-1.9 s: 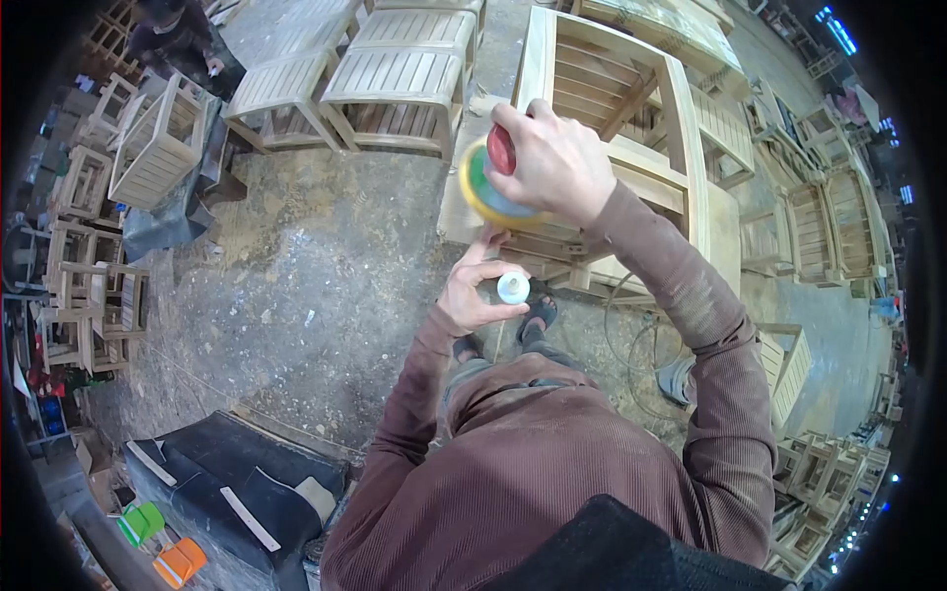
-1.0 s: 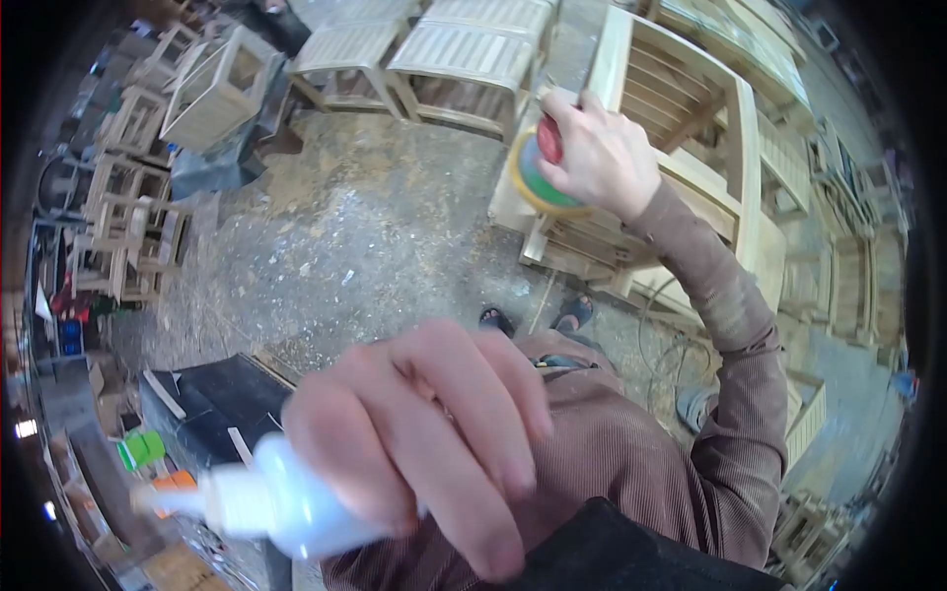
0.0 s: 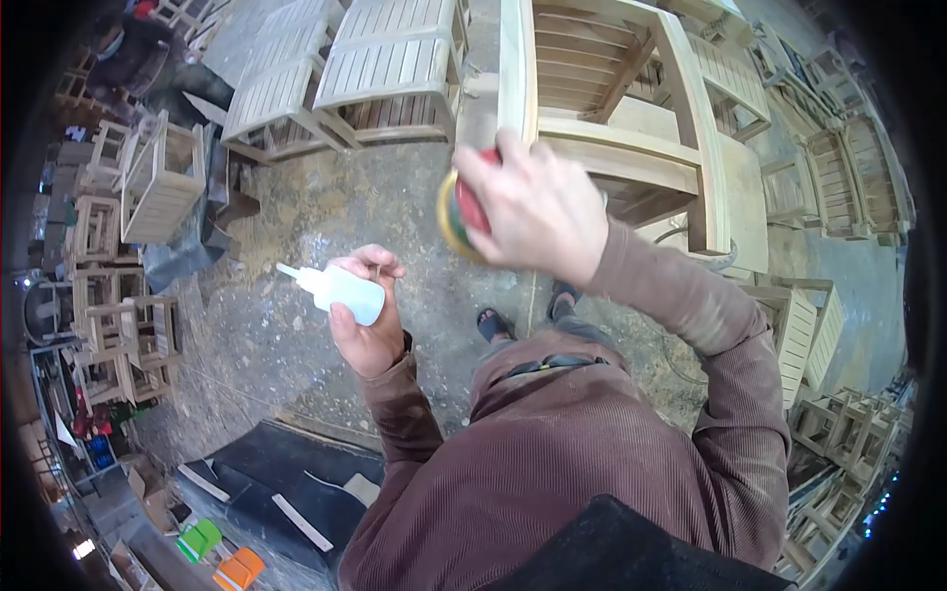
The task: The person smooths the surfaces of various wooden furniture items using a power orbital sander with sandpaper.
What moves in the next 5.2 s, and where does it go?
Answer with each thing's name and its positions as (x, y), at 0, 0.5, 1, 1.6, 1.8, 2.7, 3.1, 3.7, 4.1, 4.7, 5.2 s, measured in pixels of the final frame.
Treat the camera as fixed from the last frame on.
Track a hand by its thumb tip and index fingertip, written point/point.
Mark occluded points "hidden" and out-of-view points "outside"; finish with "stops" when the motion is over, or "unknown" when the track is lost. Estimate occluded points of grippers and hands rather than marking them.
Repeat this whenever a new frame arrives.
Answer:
red orbital sander with yellow-green pad: (468, 208) (496, 1) outside outside (678, 14) (616, 104) (535, 45) outside outside outside outside
small white glue bottle: (340, 293) (497, 155) (488, 148) (494, 147) (495, 146) (496, 143) (488, 145) (489, 145) (530, 73) (559, 62) (559, 62)
left hand: (328, 309)/(360, 270) (520, 158)/(515, 146) (497, 133)/(480, 134) (499, 133)/(492, 135) (505, 133)/(492, 134) (519, 137)/(502, 134) (508, 141)/(492, 142) (508, 138)/(489, 132) (546, 83)/(540, 72) (572, 76)/(558, 61) (578, 80)/(562, 66)
right hand: (475, 209)/(474, 162) outside outside outside outside (624, 96)/(630, 53) (539, 37)/(560, 6) outside outside outside outside

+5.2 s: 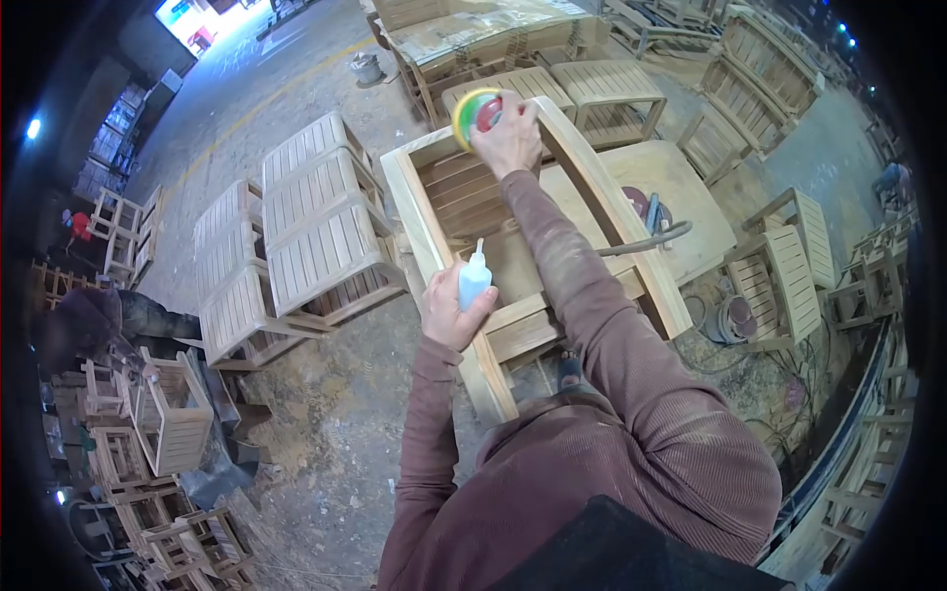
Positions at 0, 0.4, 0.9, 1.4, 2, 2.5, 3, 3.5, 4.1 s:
red orbital sander with yellow-green pad: (479, 117) (466, 169) (537, 162) (577, 204) (500, 315) (605, 266) (567, 354) (648, 330) (649, 419)
small white glue bottle: (473, 279) (469, 284) (469, 282) (465, 283) (433, 234) stops
left hand: (497, 292)/(477, 278) (486, 296)/(470, 285) (485, 295)/(471, 283) (486, 294)/(474, 283) (446, 240)/(447, 238) stops
right hand: (479, 125)/(503, 96) (460, 166)/(457, 125) (525, 158)/(518, 138) (590, 217)/(581, 184) (504, 346)/(499, 302) (601, 286)/(628, 247) (570, 376)/(570, 341) (661, 328)/(658, 289) (662, 434)/(664, 390)

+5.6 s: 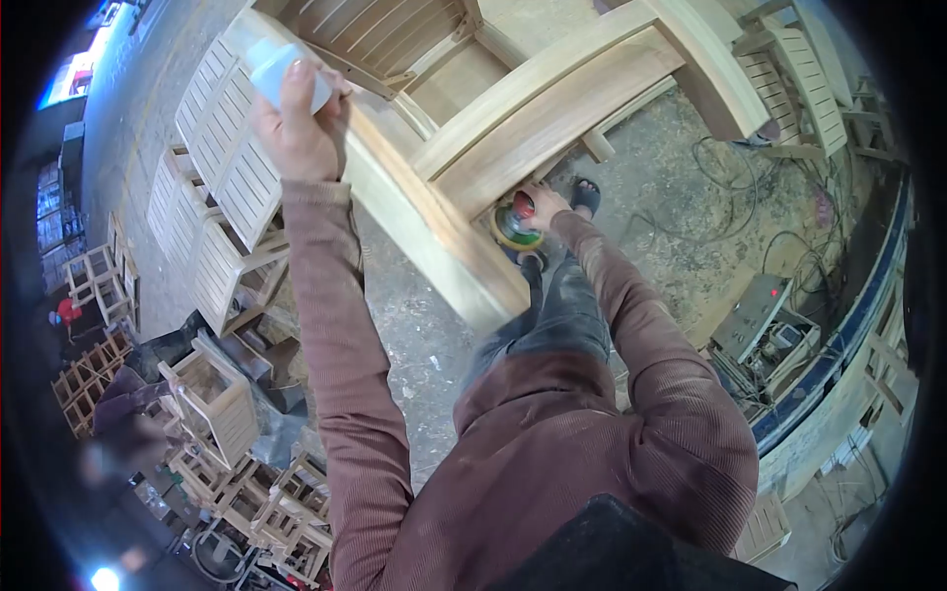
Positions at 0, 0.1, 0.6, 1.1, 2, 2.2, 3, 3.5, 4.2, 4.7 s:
red orbital sander with yellow-green pad: (521, 216) (523, 218) (589, 183) (625, 190) (532, 229) (520, 236) (615, 39) (561, 54) (538, 51) (494, 80)
small white glue bottle: (284, 72) (284, 75) (284, 76) (289, 64) (282, 73) (285, 74) (278, 46) (246, 46) (245, 51) (225, 102)
left hand: (293, 60)/(307, 57) (291, 69)/(315, 63) (286, 68)/(313, 62) (294, 60)/(316, 56) (289, 66)/(308, 60) (294, 64)/(311, 58) (290, 27)/(290, 32) (228, 40)/(259, 46) (228, 41)/(255, 55) (209, 99)/(236, 99)
right hand: (525, 224)/(520, 192) (526, 227)/(516, 194) (562, 196)/(561, 174) (630, 200)/(627, 172) (507, 246)/(500, 233) (496, 252)/(484, 243) (621, 49)/(625, 19) (568, 64)/(556, 45) (543, 63)/(531, 54) (450, 89)/(440, 88)

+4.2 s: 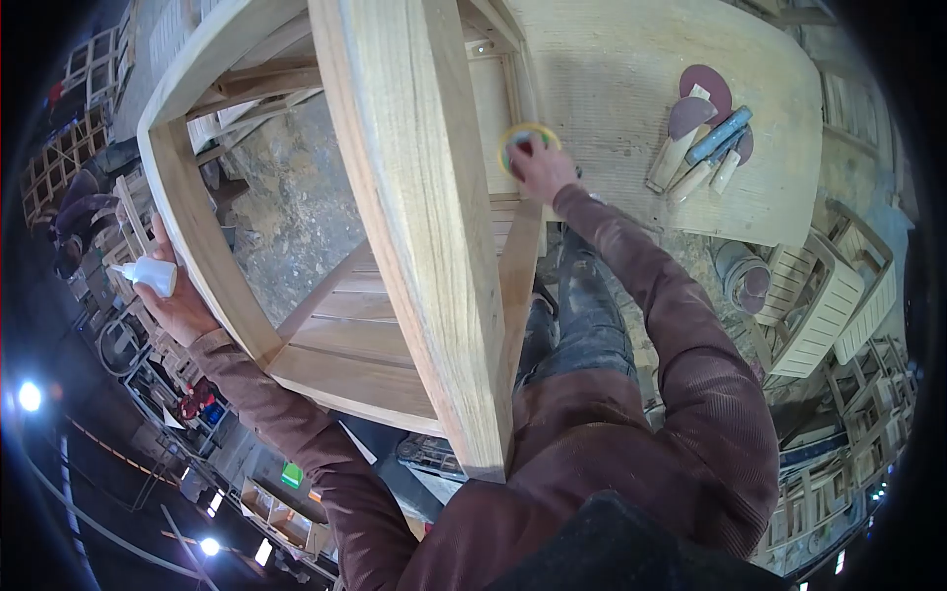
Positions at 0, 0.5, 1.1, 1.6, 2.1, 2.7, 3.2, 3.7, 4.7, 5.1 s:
red orbital sander with yellow-green pad: (525, 151) (455, 156) (383, 168) (374, 123) (388, 173) (384, 117) (445, 177) (641, 462) (728, 449) (755, 474)
small white glue bottle: (151, 275) (152, 276) (154, 262) (154, 262) (156, 257) (153, 257) (149, 256) (288, 464) (761, 450) (779, 485)
slatted wooden side table: (370, 236) (370, 236) (370, 236) (370, 236) (370, 236) (370, 236) (370, 236) (370, 236) (430, 184) (468, 211)
left hand: (135, 280)/(160, 255) (140, 285)/(159, 255) (141, 268)/(163, 248) (139, 270)/(162, 248) (140, 260)/(167, 243) (142, 259)/(167, 242) (145, 256)/(152, 236) (341, 468)/(266, 467) (507, 375)/(493, 288) (286, 478)/(333, 406)
right hand: (519, 168)/(513, 152) (424, 119)/(418, 109) (395, 180)/(371, 173) (386, 136)/(364, 119) (367, 190)/(360, 181) (357, 131)/(351, 126) (458, 184)/(446, 143) (655, 458)/(683, 478) (708, 452)/(754, 454) (735, 475)/(776, 484)

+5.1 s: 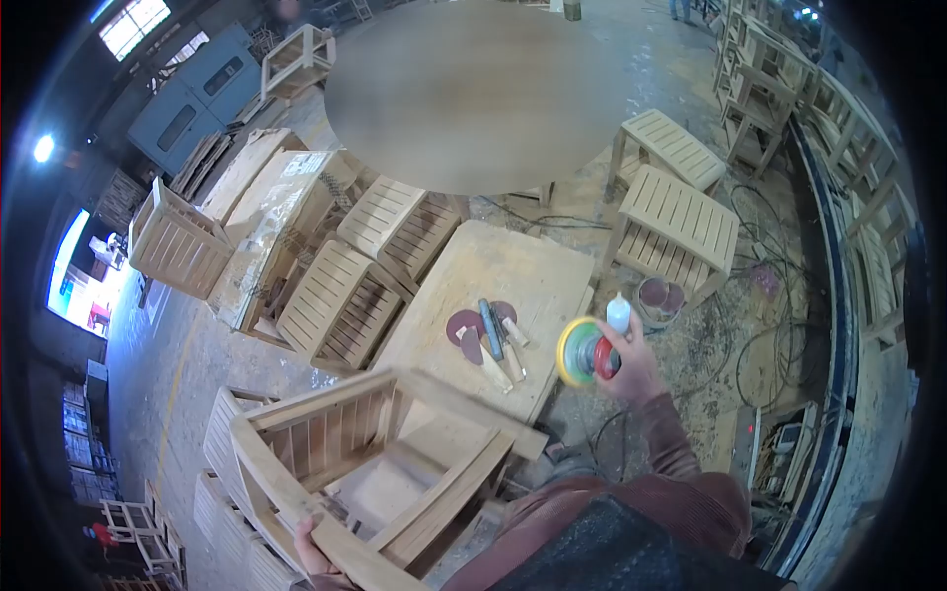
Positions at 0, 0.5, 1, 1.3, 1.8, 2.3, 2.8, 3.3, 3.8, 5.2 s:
red orbital sander with yellow-green pad: (589, 353) (527, 493) (426, 538) (426, 560) (459, 507) (402, 473) (328, 421) (475, 491) (506, 467) outside
small white glue bottle: (618, 313) (568, 467) (438, 508) (409, 537) (344, 528) (338, 557) (338, 561) (337, 562) (336, 561) outside
slatted wooden side table: (377, 473) (412, 505) (398, 517) (399, 527) (399, 527) (407, 508) (422, 511) (424, 502) stops
left hand: (305, 518)/(325, 509) (339, 585)/(361, 577) (348, 580)/(327, 583) (406, 553)/(382, 526) (356, 523)/(339, 517) (347, 553)/(333, 549) (345, 554)/(331, 553) (345, 555)/(334, 554) (344, 555)/(333, 554) outside
right hand: (602, 371)/(600, 325) (543, 508)/(544, 475) (450, 550)/(423, 520) (445, 566)/(415, 546) (469, 519)/(455, 495) (406, 471)/(397, 454) (321, 417)/(315, 401) (481, 497)/(473, 478) (501, 464)/(503, 446) outside

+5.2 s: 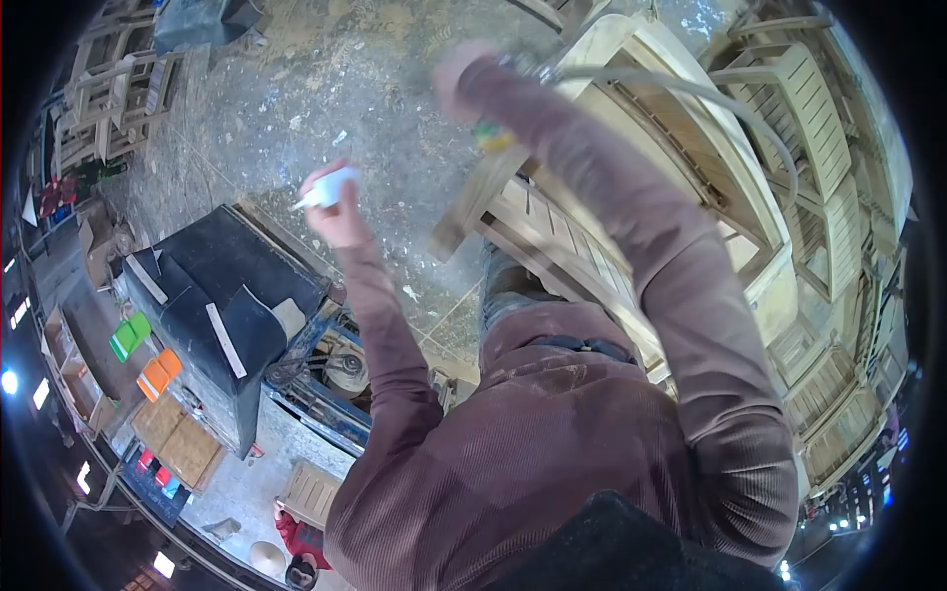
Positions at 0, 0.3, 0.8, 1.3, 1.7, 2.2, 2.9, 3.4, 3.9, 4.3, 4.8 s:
red orbital sander with yellow-green pad: (488, 115) (426, 230) (535, 131) (673, 71) (750, 182) (752, 199) (760, 212) (782, 349) (756, 329) (775, 297) (693, 363)
small white glue bottle: (329, 188) (308, 229) (415, 209) (417, 205) (413, 204) (416, 203) (423, 207) (431, 195) (436, 173) (424, 170) (425, 168)
left hand: (347, 174)/(328, 166) (315, 220)/(304, 214) (416, 196)/(416, 196) (421, 192)/(418, 191) (416, 188)/(421, 190) (418, 187)/(422, 191) (430, 190)/(430, 194) (447, 182)/(434, 177) (452, 158)/(442, 159) (441, 159)/(427, 159) (435, 155)/(430, 153)
right hand: (464, 96)/(463, 89) (407, 267)/(392, 251) (542, 155)/(538, 117) (672, 76)/(691, 52) (730, 188)/(756, 175) (735, 202)/(762, 197) (743, 212)/(774, 209) (783, 349)/(805, 355) (755, 329)/(777, 330) (778, 291)/(797, 288) (682, 365)/(715, 369)

